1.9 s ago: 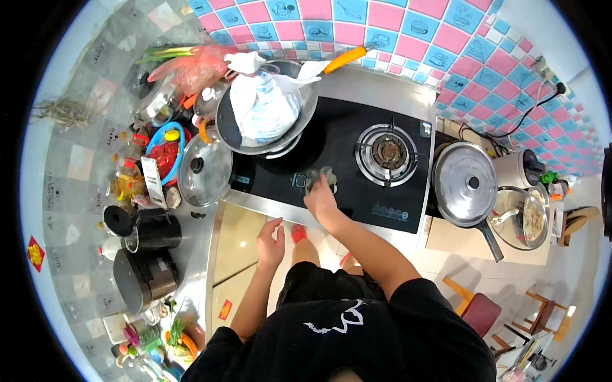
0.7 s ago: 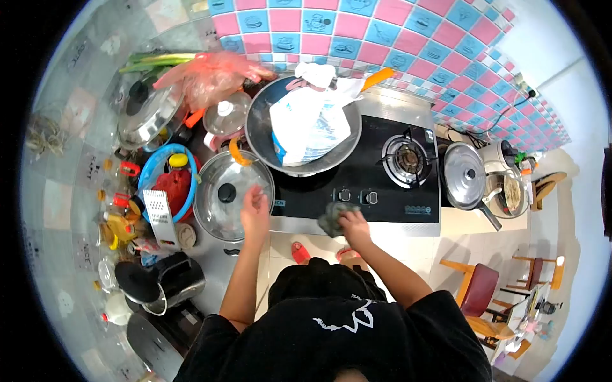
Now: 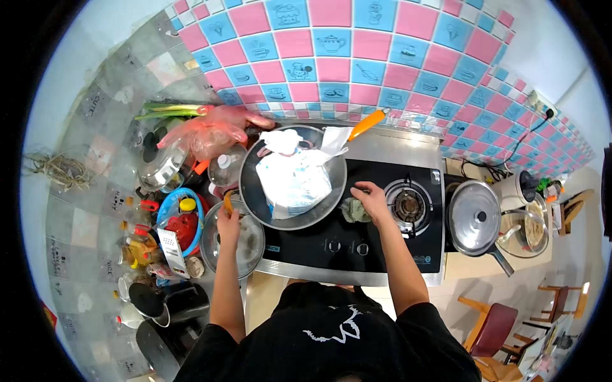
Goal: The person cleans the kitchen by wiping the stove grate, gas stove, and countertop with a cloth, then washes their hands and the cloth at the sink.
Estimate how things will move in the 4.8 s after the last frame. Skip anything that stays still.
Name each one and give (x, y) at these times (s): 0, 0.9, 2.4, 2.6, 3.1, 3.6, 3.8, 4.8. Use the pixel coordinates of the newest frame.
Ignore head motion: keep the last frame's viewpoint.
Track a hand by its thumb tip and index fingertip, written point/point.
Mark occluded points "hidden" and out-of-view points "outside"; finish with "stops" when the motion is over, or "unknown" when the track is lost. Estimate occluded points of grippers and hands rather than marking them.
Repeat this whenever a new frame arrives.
gray-green cleaning cloth: (355, 210) (392, 230) (449, 265) (388, 239) (343, 170) (349, 141) (292, 148) (281, 147)
orange-handled wok holding a white bag: (293, 178) (343, 183) (429, 203) (429, 202) (434, 201) stops
left hand: (234, 207)/(228, 203) (271, 171)/(272, 182) (379, 182)/(374, 189) (371, 182)/(366, 186) (273, 183)/(274, 181) (281, 172)/(282, 169) (281, 165)/(282, 163) (262, 169)/(264, 169)
right hand: (353, 188)/(357, 186) (396, 207)/(402, 208) (472, 259)/(464, 251) (413, 234)/(401, 225) (329, 174)/(332, 176) (348, 149)/(356, 144) (302, 150)/(301, 142) (285, 154)/(278, 154)

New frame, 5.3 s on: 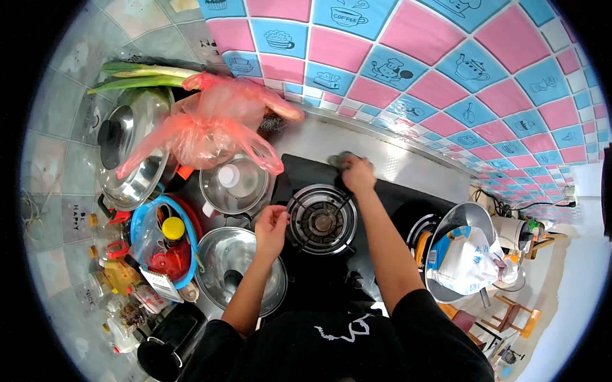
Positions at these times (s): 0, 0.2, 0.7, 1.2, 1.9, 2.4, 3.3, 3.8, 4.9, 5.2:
gray-green cleaning cloth: (341, 160) (288, 161) (331, 181) (361, 217) (373, 266) (421, 348) outside outside outside outside
black stove grate: (321, 221) (321, 221) (321, 221) (321, 221) (321, 220) (362, 277) (413, 364) outside (434, 380) outside
left hand: (284, 210)/(284, 206) (277, 217)/(277, 213) (300, 232)/(298, 227) (308, 275)/(306, 268) (324, 254)/(317, 253) (356, 331)/(346, 331) (425, 378)/(418, 378) outside outside outside
right hand: (349, 170)/(346, 159) (297, 169)/(290, 165) (336, 174)/(339, 173) (367, 209)/(368, 209) (383, 259)/(382, 259) (428, 352)/(431, 349) outside outside outside outside

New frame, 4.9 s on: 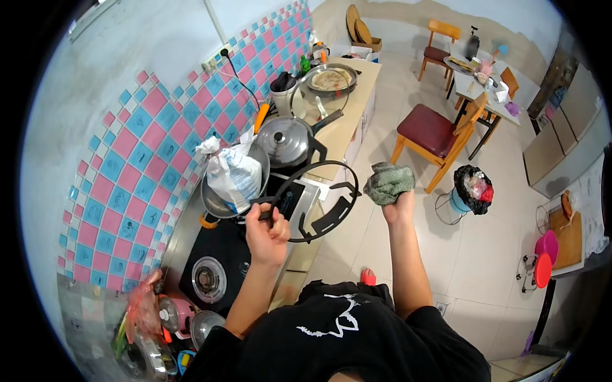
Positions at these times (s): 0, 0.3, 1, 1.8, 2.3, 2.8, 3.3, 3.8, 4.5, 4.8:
gray-green cleaning cloth: (388, 183) (354, 178) (369, 206) (386, 204) (387, 195) (389, 182) (388, 196) (372, 208) (387, 198) (374, 175)
black stove grate: (316, 201) (324, 195) (321, 188) (342, 211) (346, 210) (343, 197) (331, 179) (313, 172) (322, 193) (333, 206)
left hand: (256, 201)/(274, 213) (271, 205)/(290, 220) (267, 201)/(278, 215) (291, 204)/(312, 213) (278, 179)/(291, 217) (292, 196)/(301, 232) (265, 183)/(281, 213) (264, 187)/(273, 215) (277, 191)/(281, 221) (298, 197)/(298, 223)
right hand: (401, 171)/(386, 165) (357, 175)/(364, 167) (392, 181)/(363, 176) (404, 172)/(387, 180) (397, 169)/(386, 174) (391, 179)/(402, 162) (395, 189)/(376, 190) (370, 213)/(364, 191) (399, 188)/(387, 186) (395, 173)/(382, 172)

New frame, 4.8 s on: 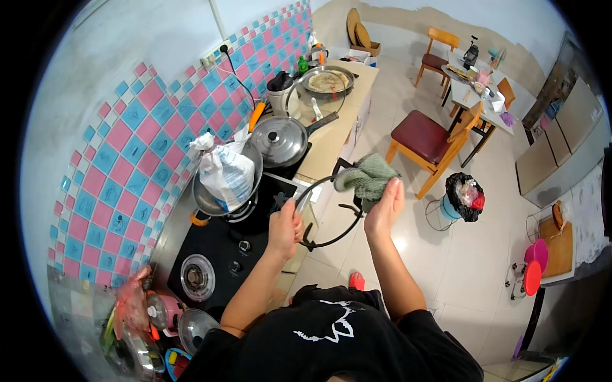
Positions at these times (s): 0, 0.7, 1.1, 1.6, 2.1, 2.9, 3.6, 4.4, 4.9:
gray-green cleaning cloth: (368, 179) (298, 212) (335, 215) (285, 266) (201, 250) (181, 271) (193, 274) (208, 278) (196, 298)
black stove grate: (326, 208) (323, 207) (284, 243) (248, 277) (162, 296) (146, 316) (147, 314) (152, 309) (150, 307)
left hand: (291, 197)/(290, 224) (299, 217)/(302, 242) (254, 238)/(258, 260) (237, 290)/(234, 298) (159, 318)/(168, 320) (149, 337)/(157, 339) (150, 336)/(157, 337) (155, 331)/(161, 331) (153, 328)/(160, 329)
right hand: (390, 178)/(377, 176) (304, 217)/(308, 206) (340, 187)/(331, 196) (264, 262)/(263, 260) (189, 248)/(193, 238) (182, 266)/(182, 268) (202, 298)/(202, 297) (214, 286)/(211, 282) (205, 296)/(200, 298)

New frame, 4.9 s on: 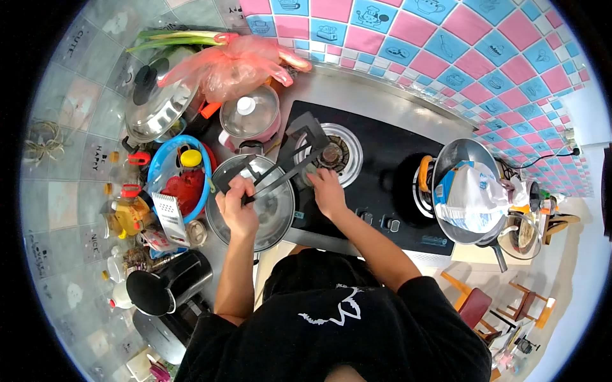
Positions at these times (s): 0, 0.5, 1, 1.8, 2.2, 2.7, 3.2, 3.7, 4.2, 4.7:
gray-green cleaning cloth: (306, 176) (361, 184) (379, 153) (399, 117) (375, 165) (375, 175) (374, 175) (374, 173) (358, 195) (381, 203)
black stove grate: (274, 159) (320, 156) (288, 127) (326, 130) (342, 147) (336, 156) (333, 155) (305, 178) stops
steel pot with glass lid: (251, 202) (251, 202) (251, 202) (251, 202) (251, 202) (251, 202) (251, 202) (251, 202) (250, 198) (266, 202)
left hand: (235, 180)/(243, 193) (285, 168)/(290, 180) (257, 154)/(264, 169) (299, 144)/(304, 157) (345, 157)/(345, 162) (348, 180)/(340, 177) (329, 187)/(315, 175) (279, 241)/(275, 236) (244, 253)/(242, 243) (255, 257)/(255, 247)
right hand: (315, 191)/(308, 182) (367, 182)/(365, 174) (292, 115)/(289, 100) (392, 127)/(397, 119) (373, 179)/(372, 176) (377, 190)/(372, 182) (376, 188)/(374, 176) (373, 181)/(374, 156) (365, 190)/(367, 178) (395, 197)/(393, 190)

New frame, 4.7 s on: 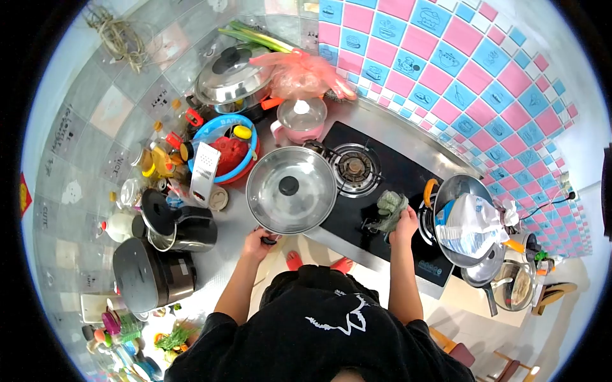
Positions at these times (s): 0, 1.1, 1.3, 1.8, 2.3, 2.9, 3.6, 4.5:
gray-green cleaning cloth: (389, 210) (321, 212) (305, 193) (290, 207) (290, 207) (296, 185) (261, 184) (257, 189)
steel pot with glass lid: (292, 190) (364, 159) stops
small basting brush: hidden (299, 157) (304, 159) (293, 174) (251, 127) (220, 133) stops
left hand: (267, 231)/(269, 223) (295, 164)/(293, 159) (286, 167)/(284, 161) (264, 177)/(262, 173) (227, 176)/(217, 166) (247, 211)/(243, 202) (250, 227)/(247, 218) (237, 234)/(235, 226)
right hand: (402, 207)/(401, 201) (325, 215)/(327, 203) (303, 206)/(305, 192) (273, 164)/(274, 161) (207, 126)/(210, 125) (288, 203)/(288, 186) (270, 197)/(263, 193) (263, 185)/(256, 180)

